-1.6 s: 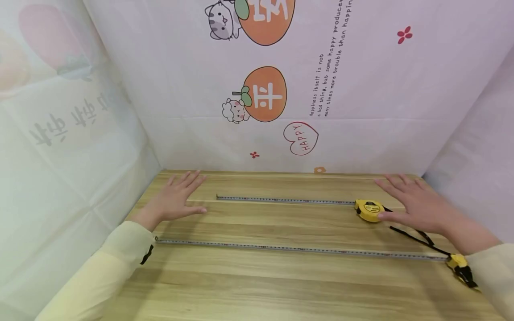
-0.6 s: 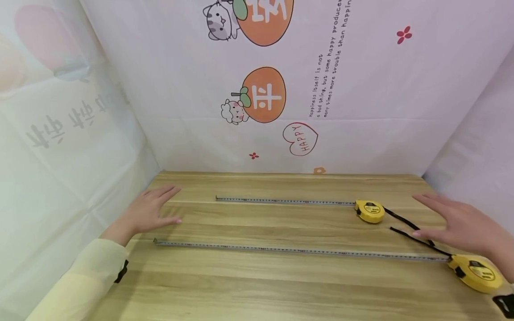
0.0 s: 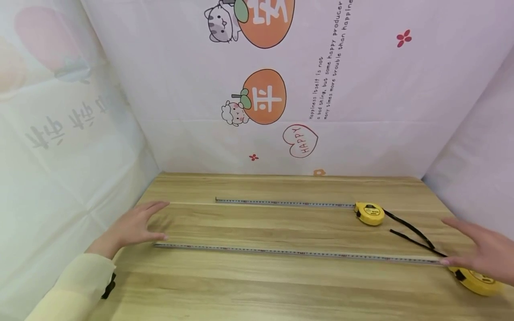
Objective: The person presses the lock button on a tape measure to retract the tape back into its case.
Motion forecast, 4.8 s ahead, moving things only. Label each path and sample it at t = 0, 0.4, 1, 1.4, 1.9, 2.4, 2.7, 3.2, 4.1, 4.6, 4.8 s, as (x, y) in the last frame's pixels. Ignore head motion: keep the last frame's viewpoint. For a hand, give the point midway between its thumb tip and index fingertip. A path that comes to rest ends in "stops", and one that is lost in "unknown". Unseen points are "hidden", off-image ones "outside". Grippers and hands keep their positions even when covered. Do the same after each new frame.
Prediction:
yellow tape measure: (477, 281) (477, 281) (471, 274) (471, 275) (470, 275) (470, 274) (470, 274) (469, 275) (475, 263) (476, 252) (477, 249)
left hand: (173, 220) (166, 228) (164, 238) (166, 240) (167, 243) (165, 245) (164, 245) (163, 244) (160, 235) (154, 223) (154, 219)
right hand: (448, 238) (463, 250) (464, 266) (463, 274) (462, 274) (463, 272) (462, 272) (463, 275) (470, 261) (462, 245) (464, 245)

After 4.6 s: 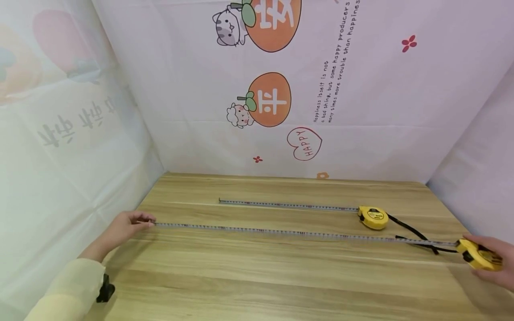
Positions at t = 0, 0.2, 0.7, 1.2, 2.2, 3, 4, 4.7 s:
yellow tape measure: (480, 255) (481, 252) (485, 241) (490, 231) (496, 231) (497, 233) (490, 231) (494, 234)
left hand: (159, 222) (159, 218) (155, 208) (151, 199) stops
right hand: (467, 250) (468, 250) (471, 240) (477, 228) (485, 237) (484, 241) (477, 226) (477, 232)

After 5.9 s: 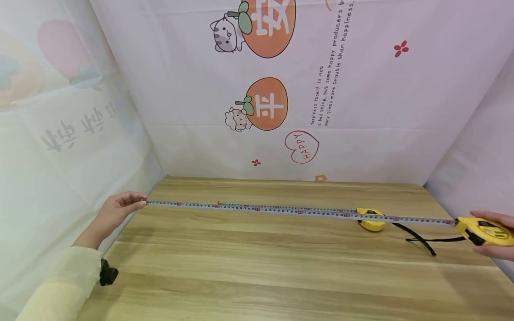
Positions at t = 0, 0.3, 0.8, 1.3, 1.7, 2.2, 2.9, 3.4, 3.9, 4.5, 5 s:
yellow tape measure: (484, 232) (482, 232) (476, 231) (469, 232) (465, 230) (460, 228) (449, 224) (444, 223) (441, 224) (440, 225) (435, 224)
left hand: (152, 201) (152, 201) (153, 200) (152, 201) (154, 200) (155, 200) (158, 201) (160, 201) (162, 200) (167, 200) (169, 200)
right hand: (474, 223) (469, 224) (470, 228) (466, 229) (461, 226) (453, 220) (445, 221) (443, 221) (441, 222) (440, 222) (435, 221)

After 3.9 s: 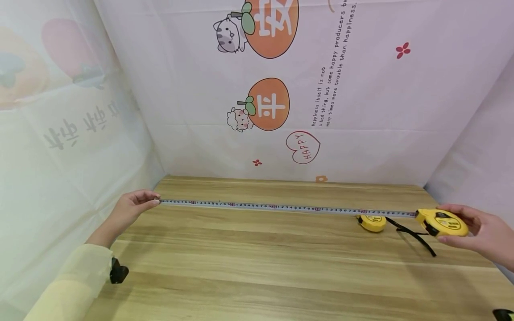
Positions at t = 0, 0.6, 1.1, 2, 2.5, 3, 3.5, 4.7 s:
yellow tape measure: (442, 224) (441, 225) (436, 223) (434, 224) (430, 223) (426, 223) (425, 223) (419, 223)
left hand: (164, 199) (169, 200) (171, 200) (173, 200) (175, 200) (178, 200) (180, 200) (184, 201)
right hand: (441, 222) (441, 222) (435, 221) (435, 221) (431, 221) (427, 221) (425, 222) (420, 221)

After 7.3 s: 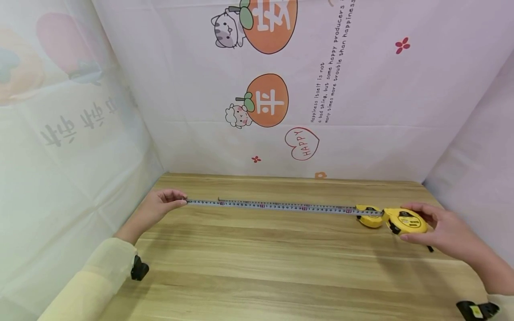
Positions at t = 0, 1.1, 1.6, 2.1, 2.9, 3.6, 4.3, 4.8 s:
yellow tape measure: (406, 222) (398, 222) (397, 223) (395, 223) (392, 223) (388, 221) stops
left hand: (191, 201) (194, 202) (195, 202) (198, 204) (202, 205) (204, 205) stops
right hand: (407, 220) (401, 222) (399, 221) (396, 221) (392, 221) (389, 220) (386, 220) (385, 221)

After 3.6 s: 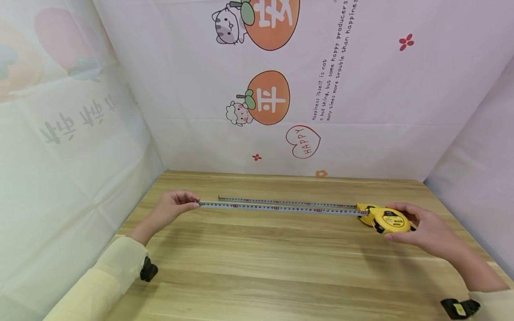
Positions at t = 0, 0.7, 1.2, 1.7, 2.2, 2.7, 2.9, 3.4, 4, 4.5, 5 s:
yellow tape measure: (390, 221) (387, 221) (386, 223) (383, 223) (380, 222) (376, 221) (375, 221) (373, 221) (370, 221) (367, 221) (365, 222)
left hand: (204, 204) (207, 204) (208, 205) (211, 205) (212, 205) (212, 204) (213, 204) (215, 205) stops
right hand: (391, 220) (388, 220) (387, 221) (383, 221) (381, 220) (378, 220) (376, 220) (374, 220) (371, 220) (369, 219) (366, 220)

